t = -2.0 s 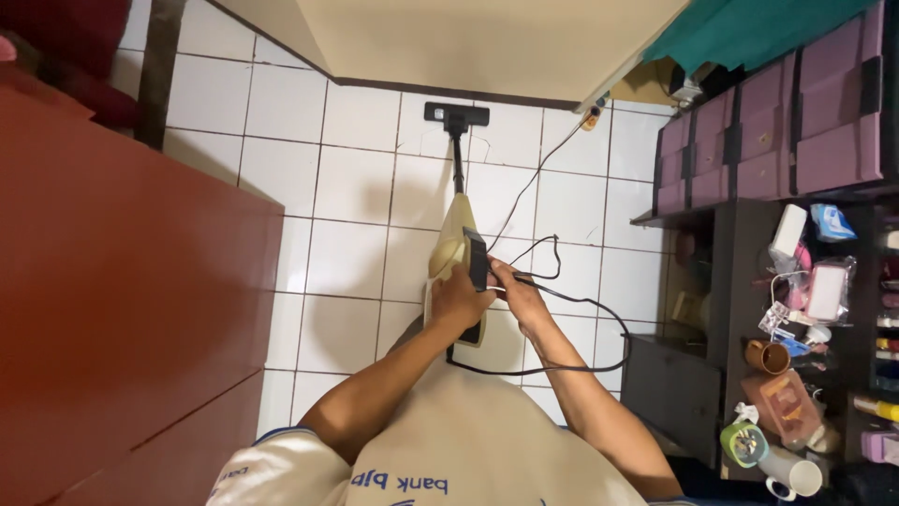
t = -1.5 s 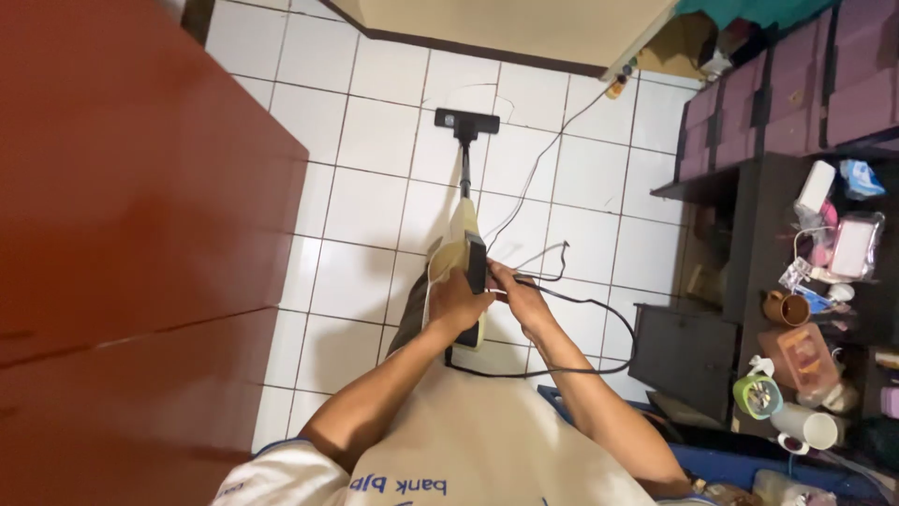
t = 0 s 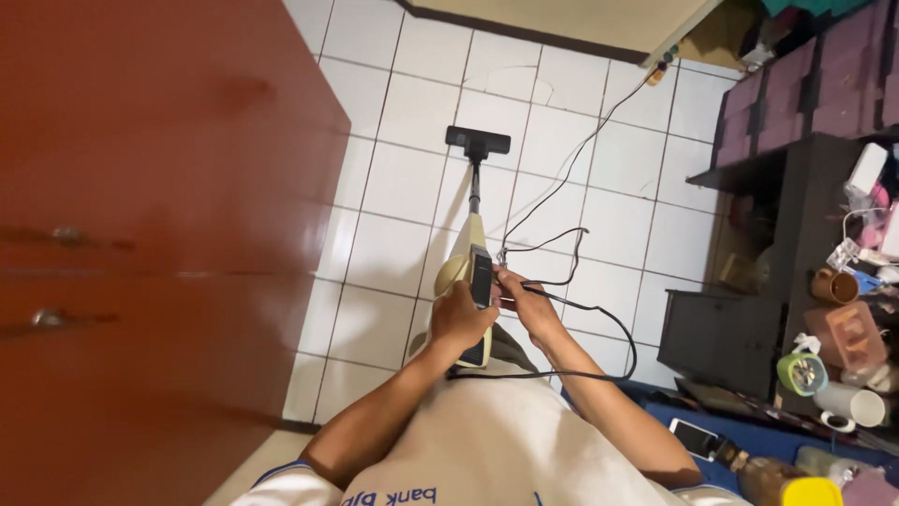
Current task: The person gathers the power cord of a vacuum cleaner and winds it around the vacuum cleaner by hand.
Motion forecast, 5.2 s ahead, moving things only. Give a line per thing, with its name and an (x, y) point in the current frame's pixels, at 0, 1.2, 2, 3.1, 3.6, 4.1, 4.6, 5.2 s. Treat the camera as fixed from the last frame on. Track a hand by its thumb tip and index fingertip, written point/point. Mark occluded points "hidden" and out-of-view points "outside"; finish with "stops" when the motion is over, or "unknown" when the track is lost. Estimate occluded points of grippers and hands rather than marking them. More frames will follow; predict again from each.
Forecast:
cream and black stick vacuum cleaner: (473, 253) (487, 70) (468, 120) (364, 254) (375, 207) (416, 129) (421, 72) (409, 70)
black power cord: (598, 309) (614, 124) (597, 184) (511, 314) (511, 291) (555, 216) (547, 160) (521, 126)
left hand: (497, 305)/(481, 296) (508, 123)/(484, 114) (491, 167)/(469, 160) (372, 308)/(355, 286) (385, 260)/(368, 250) (431, 173)/(410, 166) (440, 117)/(416, 111) (429, 118)/(407, 111)
right hand: (504, 273)/(490, 270) (518, 88)/(504, 95) (499, 147)/(484, 150) (441, 257)/(434, 252) (452, 241)/(441, 241) (487, 176)/(472, 181) (474, 121)/(459, 128) (434, 96)/(424, 109)

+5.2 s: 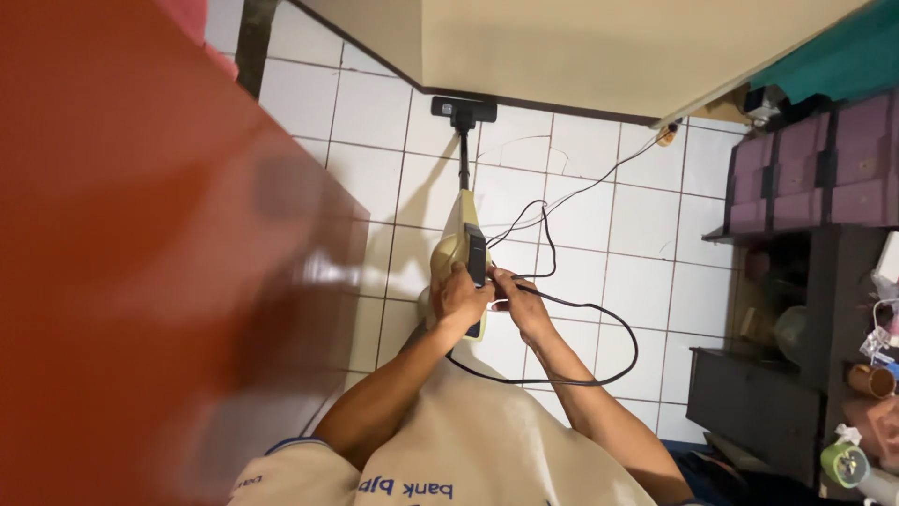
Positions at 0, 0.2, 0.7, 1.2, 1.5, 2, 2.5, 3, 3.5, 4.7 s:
cream and black stick vacuum cleaner: (466, 235) (461, 265) (453, 364) (418, 417) (400, 452) (408, 410) (448, 318) (511, 248) (543, 179) (397, 28)
black power cord: (593, 305) (590, 327) (587, 406) (565, 449) (560, 475) (570, 460) (605, 392) (688, 299) (746, 166) outside
left hand: (493, 288)/(466, 274) (490, 315)/(463, 302) (480, 415)/(457, 396) (441, 483)/(415, 456) outside/(397, 492) (431, 470)/(407, 448) (479, 361)/(450, 349) (576, 278)/(582, 291) (613, 191)/(631, 198) (447, 22)/(444, 53)
right hand: (500, 273)/(484, 274) (496, 298)/(481, 300) (490, 386)/(474, 383) (478, 411)/(462, 407) (484, 424)/(471, 416) (496, 409)/(482, 403) (506, 373)/(500, 371) (584, 311)/(584, 286) (621, 213)/(619, 188) (456, 31)/(449, 23)

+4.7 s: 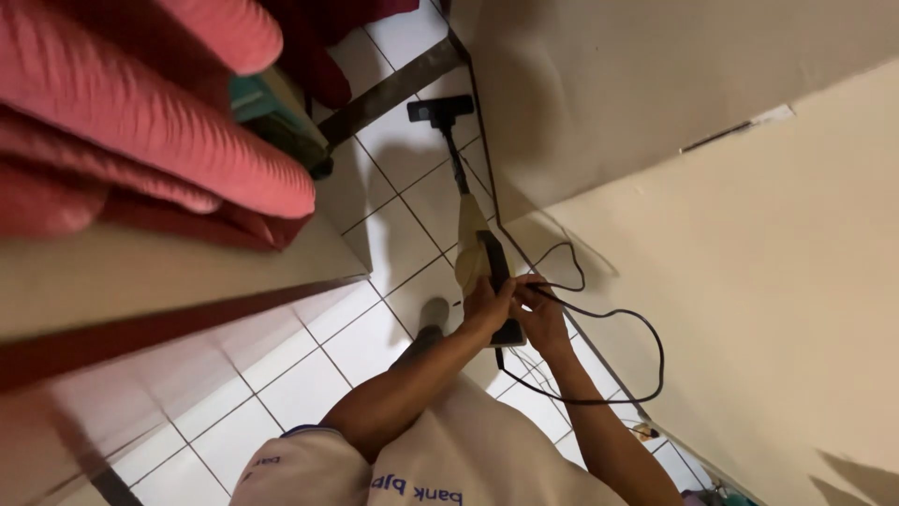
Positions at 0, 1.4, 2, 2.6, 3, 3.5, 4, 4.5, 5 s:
cream and black stick vacuum cleaner: (478, 242) (482, 359) (484, 393) (448, 256) (427, 201) (443, 269) (470, 418) (482, 449) (442, 340)
black power cord: (618, 312) (635, 427) (642, 461) (592, 288) (561, 225) (585, 301) (634, 451) (642, 489) (598, 369)
left hand: (513, 281)/(496, 288) (525, 397)/(518, 402) (532, 431)/(529, 429) (485, 286)/(481, 287) (461, 229)/(462, 234) (482, 298)/(484, 299) (529, 450)/(529, 443) (543, 485)/(545, 475) (499, 382)/(489, 372)
right hand: (508, 303)/(512, 286) (524, 424)/(531, 398) (532, 455)/(534, 436) (487, 298)/(493, 280) (460, 240)/(465, 224) (480, 314)/(486, 296) (525, 456)/(528, 438) (537, 496)/(542, 469) (497, 389)/(498, 368)

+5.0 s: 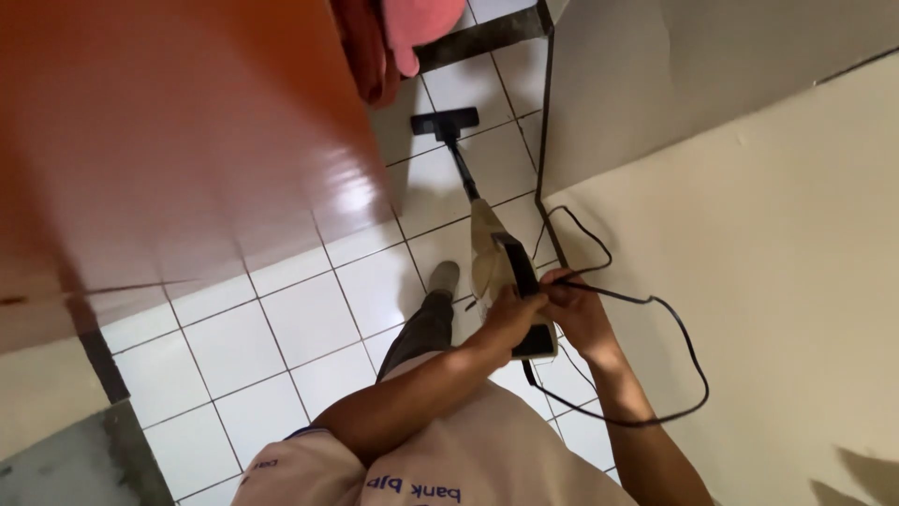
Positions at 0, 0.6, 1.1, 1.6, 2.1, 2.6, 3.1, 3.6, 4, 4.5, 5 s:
cream and black stick vacuum cleaner: (493, 246) (469, 142) (477, 192) (521, 359) (558, 430) (537, 349) (490, 252) (459, 218) (486, 268) (567, 438) (600, 486)
black power cord: (652, 298) (619, 180) (632, 226) (692, 392) (733, 453) (715, 371) (654, 276) (609, 222) (645, 276) (730, 421) (777, 462)
left hand: (543, 295)/(529, 291) (513, 176)/(510, 180) (532, 221)/(521, 230) (596, 393)/(585, 388) (634, 468)/(636, 458) (626, 396)/(615, 391) (560, 294)/(539, 291) (514, 237)/(512, 238) (546, 287)/(528, 282) (647, 467)/(614, 440) outside/(694, 504)
right hand: (540, 301)/(546, 282) (509, 190)/(514, 171) (527, 237)/(529, 214) (582, 394)/(585, 372) (620, 451)/(621, 434) (603, 382)/(611, 363) (550, 293)/(554, 277) (513, 249)/(512, 230) (545, 296)/(542, 279) (623, 438)/(629, 421) (673, 477)/(671, 462)

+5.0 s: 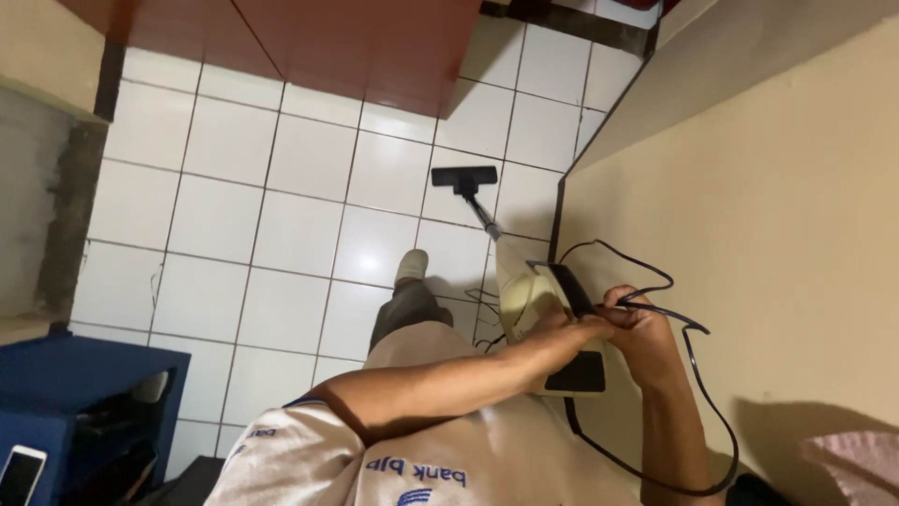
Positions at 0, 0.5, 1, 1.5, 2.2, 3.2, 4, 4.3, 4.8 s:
cream and black stick vacuum cleaner: (530, 285) (532, 245) (506, 259) (491, 376) (429, 292) (355, 404) (469, 272) (484, 215) (504, 116)
black power cord: (695, 326) (709, 298) (654, 295) (637, 390) (561, 334) (488, 459) (634, 272) (645, 177) (636, 8)
left hand: (609, 328)/(602, 339) (600, 294)/(586, 299) (567, 299)/(539, 292) (567, 428)/(532, 399) (482, 337)/(454, 331) (400, 471)/(401, 459) (545, 330)/(544, 303) (572, 259)/(554, 232) (599, 127)/(569, 120)
right hand: (593, 321)/(599, 308) (582, 292)/(597, 271) (539, 285)/(563, 271) (529, 387)/(551, 369) (448, 324)/(469, 312) (384, 439)/(409, 419) (526, 303)/(527, 280) (542, 238)/(539, 215) (559, 120)/(553, 97)

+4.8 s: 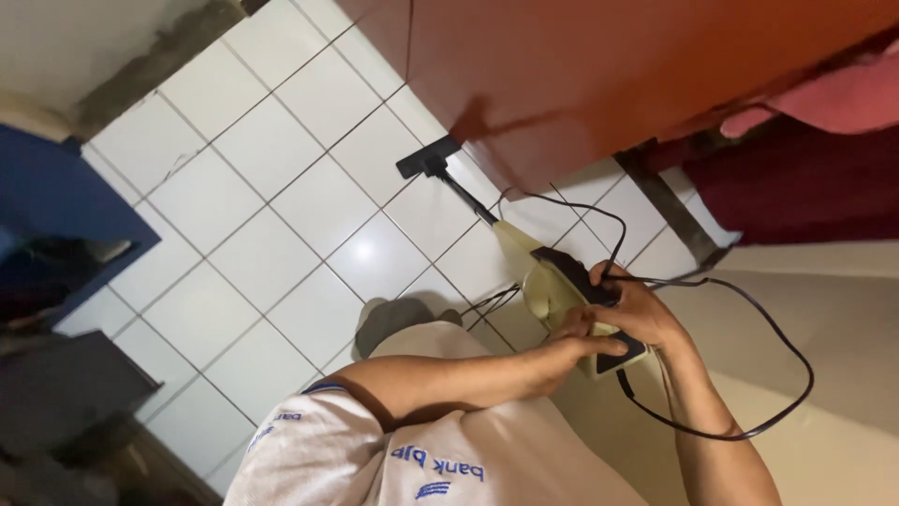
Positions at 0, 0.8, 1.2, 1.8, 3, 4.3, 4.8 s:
cream and black stick vacuum cleaner: (548, 274) (563, 204) (523, 170) (530, 160) (379, 48) (379, 79) (475, 186)
black power cord: (707, 280) (704, 176) (663, 142) (635, 132) (465, 147) (471, 191) (427, 296)
left hand: (616, 348)/(598, 312) (649, 231)/(648, 228) (609, 195)/(597, 197) (587, 173)/(577, 189) (430, 63)/(420, 89) (492, 194)/(479, 189) (394, 286)/(399, 310)
right hand: (589, 313)/(597, 291) (613, 222)/(626, 204) (571, 193)/(580, 174) (626, 170)/(627, 188) (438, 102)/(444, 74) (399, 75)/(398, 46) (497, 182)/(491, 148)

